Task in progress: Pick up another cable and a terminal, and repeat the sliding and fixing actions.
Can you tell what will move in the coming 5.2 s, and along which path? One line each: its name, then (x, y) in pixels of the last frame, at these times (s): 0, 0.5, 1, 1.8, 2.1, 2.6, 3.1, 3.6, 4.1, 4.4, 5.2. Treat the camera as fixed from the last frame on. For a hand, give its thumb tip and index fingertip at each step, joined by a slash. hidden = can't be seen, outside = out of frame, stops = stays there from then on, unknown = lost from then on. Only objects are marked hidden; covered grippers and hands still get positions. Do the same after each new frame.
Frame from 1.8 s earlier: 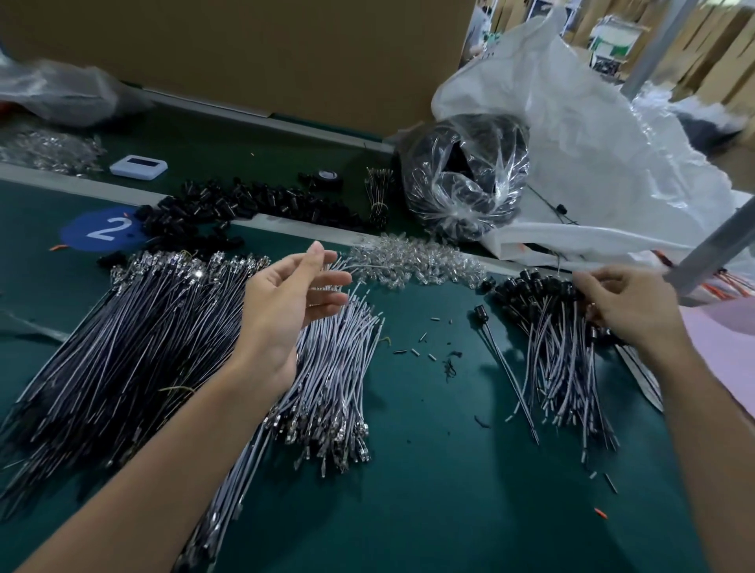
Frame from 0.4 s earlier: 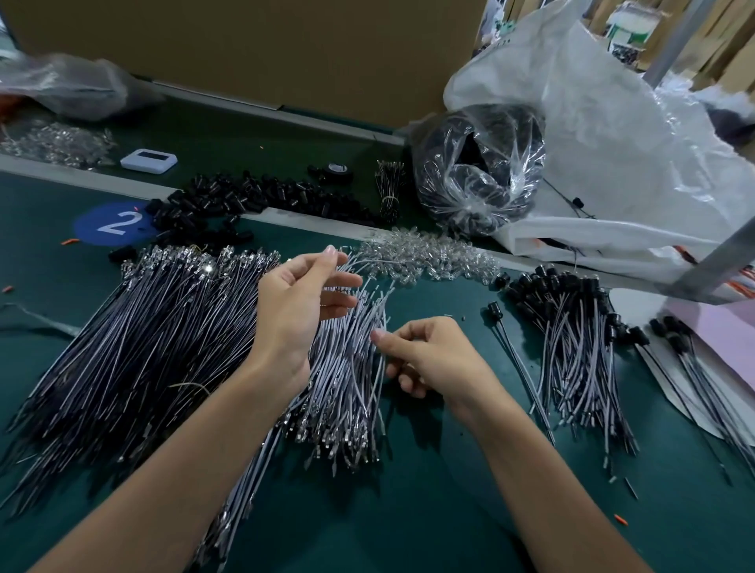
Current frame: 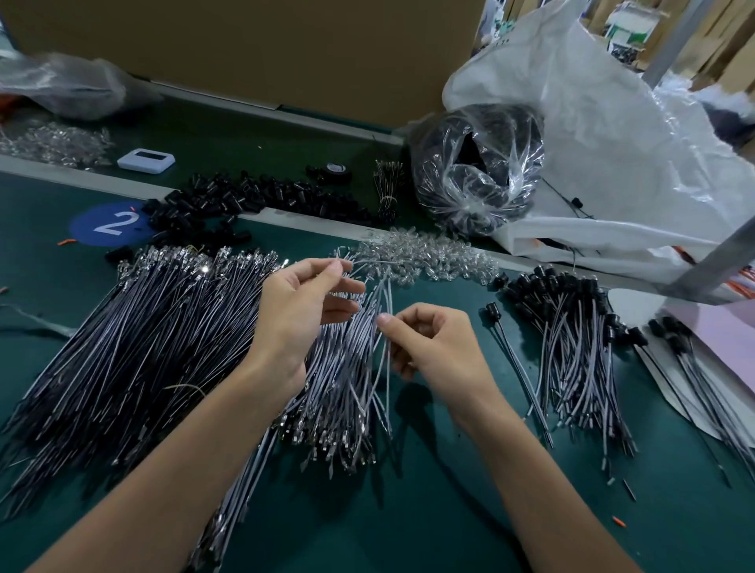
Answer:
gray cable with metal terminal: (387, 337) (393, 323) (550, 268) (447, 292) (462, 291) (454, 292) (510, 279) (450, 299) (436, 303) (429, 307) (426, 306)
left hand: (338, 264)/(354, 266) (380, 318)/(374, 284) (374, 329)/(379, 291) (420, 380)/(448, 361) (422, 362)/(439, 355) (428, 336)/(430, 311) (419, 356)/(427, 341) (414, 289)/(395, 323) (400, 323)/(384, 336) (263, 306)/(250, 296) (292, 291)/(309, 290)
right hand: (376, 316)/(385, 339) (384, 308)/(383, 316) (549, 258)/(541, 264) (452, 268)/(445, 278) (475, 262)/(466, 272) (462, 266)/(457, 275) (525, 261)/(517, 272) (445, 286)/(440, 290) (428, 300)/(425, 312) (422, 301)/(419, 314) (419, 302)/(414, 313)

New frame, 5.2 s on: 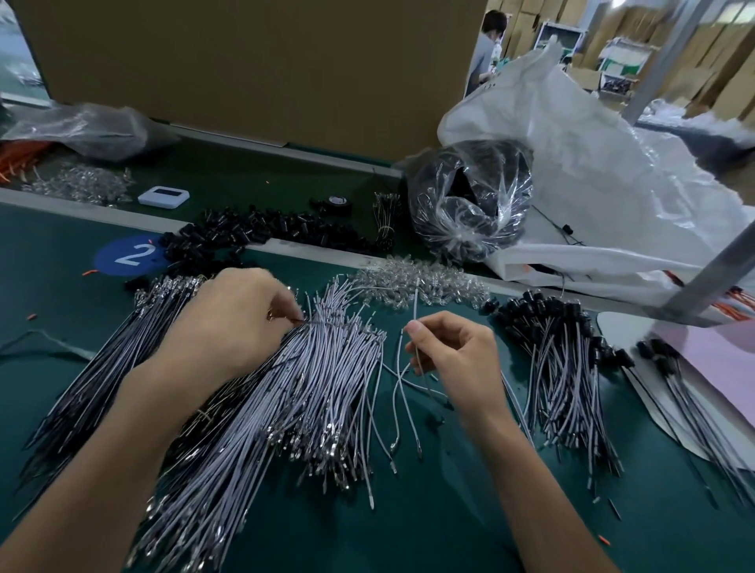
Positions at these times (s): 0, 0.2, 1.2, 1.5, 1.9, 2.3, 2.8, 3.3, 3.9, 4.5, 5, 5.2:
gray cable with metal terminal: (415, 330) (409, 333) (416, 314) (419, 313) (418, 319) (407, 323) (409, 320) (417, 317) stops
black cable with metal terminal: (301, 323) (399, 339) (421, 332) (425, 332) (419, 329) (405, 330) (405, 325) stops
black plastic socket housing: hidden hidden hidden hidden (262, 238) (332, 289) (355, 302) (362, 305) stops
left hand: (292, 317)/(308, 315) (359, 350)/(391, 355) (244, 263)/(246, 254) (243, 258)/(248, 257) (261, 239)/(260, 239) (324, 294)/(336, 283) (353, 316)/(360, 294) (360, 318)/(369, 296) stops
right hand: (409, 326)/(404, 336) (401, 327)/(392, 333) (410, 320)/(410, 320) (414, 318)/(412, 320) (407, 318)/(409, 326) (398, 326)/(399, 327) (401, 321)/(402, 325) stops

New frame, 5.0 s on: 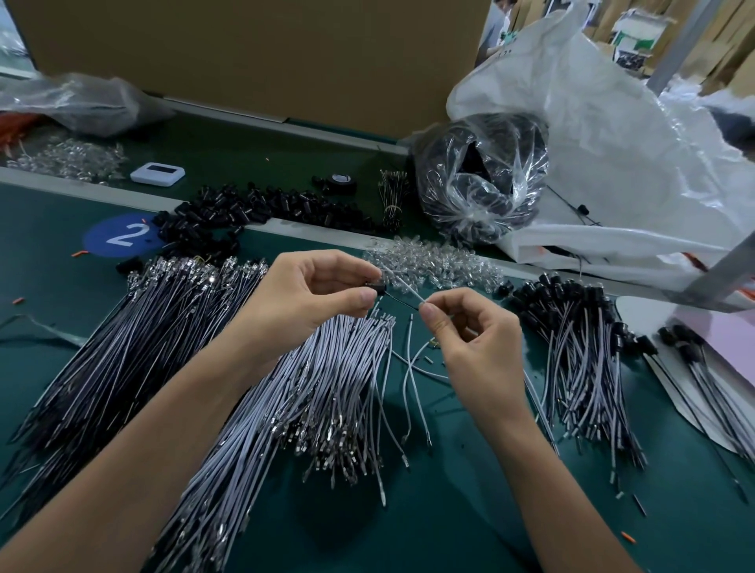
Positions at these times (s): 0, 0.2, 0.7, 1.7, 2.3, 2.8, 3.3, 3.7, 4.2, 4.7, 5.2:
gray cable with metal terminal: (427, 304) (429, 302) (427, 305) (425, 304) (424, 305) (422, 302) (421, 302) (421, 302) (411, 311) (408, 313) (394, 305)
black cable with metal terminal: (421, 310) (423, 307) (421, 310) (420, 311) (419, 312) (418, 310) (423, 319) (424, 321) (423, 330) (436, 330) (432, 335)
black plastic socket housing: (374, 288) (374, 289) (377, 293) (391, 302) (391, 302) (383, 289) (374, 277) (374, 276) (385, 294) (394, 304) (366, 286)
left hand: (374, 300)/(380, 279) (374, 303)/(376, 281) (380, 310)/(388, 278) (397, 324)/(399, 291) (397, 322)/(400, 289) (388, 303)/(388, 277) (372, 290)/(375, 268) (373, 289)/(376, 270) (386, 309)/(393, 279) (391, 302)/(398, 284) (360, 287)/(364, 271)
right hand: (418, 303)/(421, 312) (418, 302)/(421, 310) (417, 305)/(419, 314) (420, 305)/(418, 315) (418, 306)/(416, 316) (418, 304)/(417, 310) (423, 304)/(421, 308) (422, 303)/(419, 308) (414, 311)/(411, 315) (403, 316)/(405, 309) (411, 314)/(406, 313)

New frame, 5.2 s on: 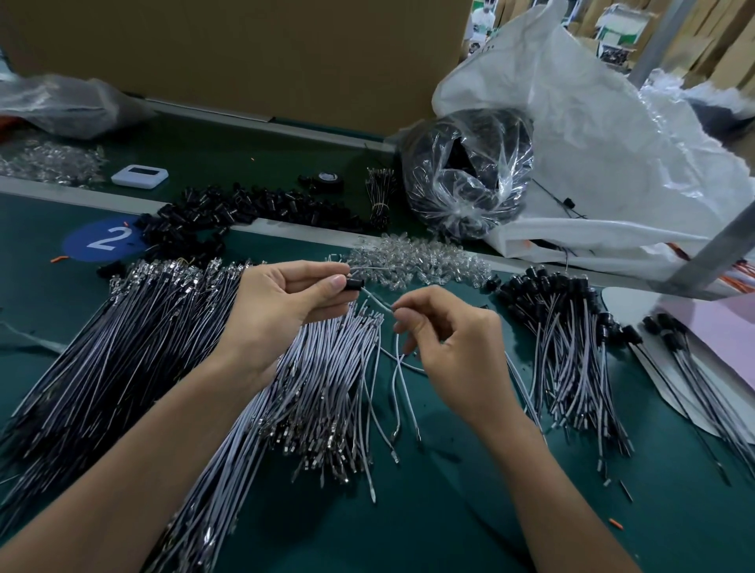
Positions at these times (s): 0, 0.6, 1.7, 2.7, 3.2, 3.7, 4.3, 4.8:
gray cable with metal terminal: (380, 302) (385, 304) (399, 301) (404, 311) (402, 302) (381, 312) (368, 268) (469, 345)
black cable with metal terminal: (419, 331) (403, 312) (403, 303) (406, 312) (403, 306) (381, 312) (368, 270) (471, 351)
black plastic socket housing: (352, 284) (362, 288) (382, 297) (391, 310) (382, 300) (392, 315) (431, 296) (452, 270)
left hand: (345, 285)/(349, 269) (354, 290)/(359, 272) (372, 301)/(374, 268) (386, 317)/(390, 279) (380, 315)/(375, 264) (385, 329)/(384, 300) (313, 249)/(318, 254) (376, 287)/(390, 269)
right hand: (398, 310)/(393, 309) (401, 305)/(400, 306) (405, 302)/(408, 301) (409, 308)/(409, 308) (410, 307)/(411, 281) (388, 325)/(391, 300) (421, 305)/(437, 299) (460, 281)/(445, 249)

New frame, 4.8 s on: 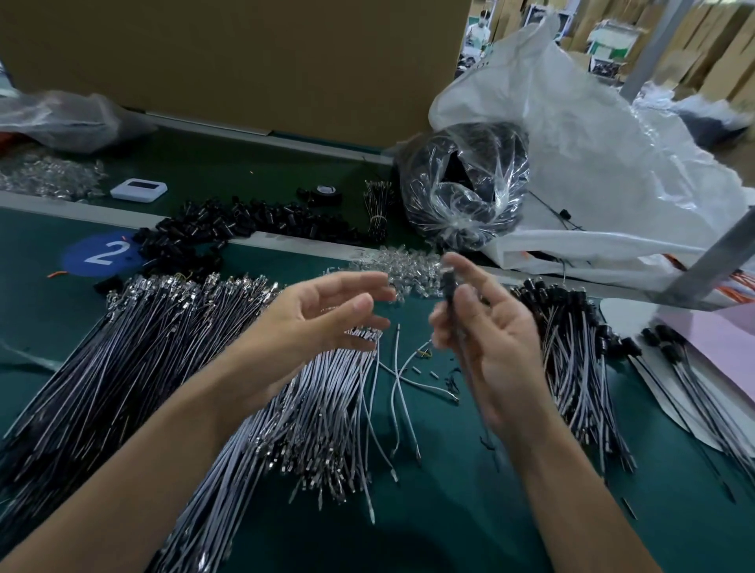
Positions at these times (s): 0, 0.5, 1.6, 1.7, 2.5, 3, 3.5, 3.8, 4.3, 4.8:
gray cable with metal terminal: (468, 360) (393, 368) (393, 378) (393, 379) (390, 379) (389, 378) (392, 379) (391, 380) stops
black cable with metal terminal: (470, 366) (399, 377) (397, 384) (398, 385) (394, 384) (390, 385) (390, 386) (389, 387) (387, 391) (395, 392)
black plastic socket housing: (449, 285) (375, 325) (374, 324) (377, 322) (373, 322) (372, 321) (371, 320) (371, 319) (374, 328) (380, 316)
left hand: (374, 303)/(388, 284) (376, 308)/(382, 291) (362, 302)/(373, 288) (359, 301)/(371, 288) (363, 301)/(363, 290) (355, 299)/(363, 288) (357, 300)/(364, 289) (359, 300)/(366, 288) (372, 314)/(377, 310) (393, 335)/(399, 315)
right hand: (458, 296)/(443, 264) (373, 346)/(369, 341) (372, 343)/(370, 347) (375, 341)/(373, 345) (372, 342)/(371, 346) (371, 339)/(364, 339) (372, 339)/(366, 345) (370, 340)/(366, 347) (369, 344)/(363, 341) (383, 338)/(371, 334)

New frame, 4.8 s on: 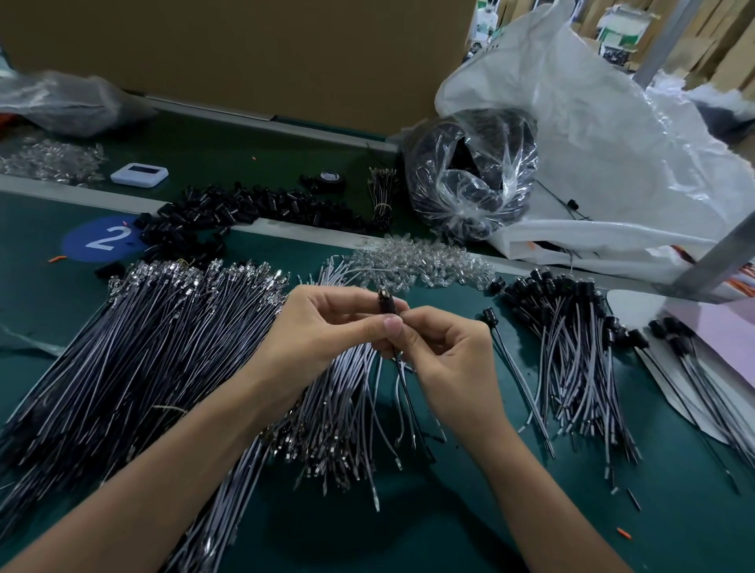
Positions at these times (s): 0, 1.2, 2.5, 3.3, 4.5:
left hand: (400, 323)/(406, 303) (407, 324)/(409, 298) (384, 296)/(389, 281) (386, 302)/(386, 293) (409, 327)/(401, 291)

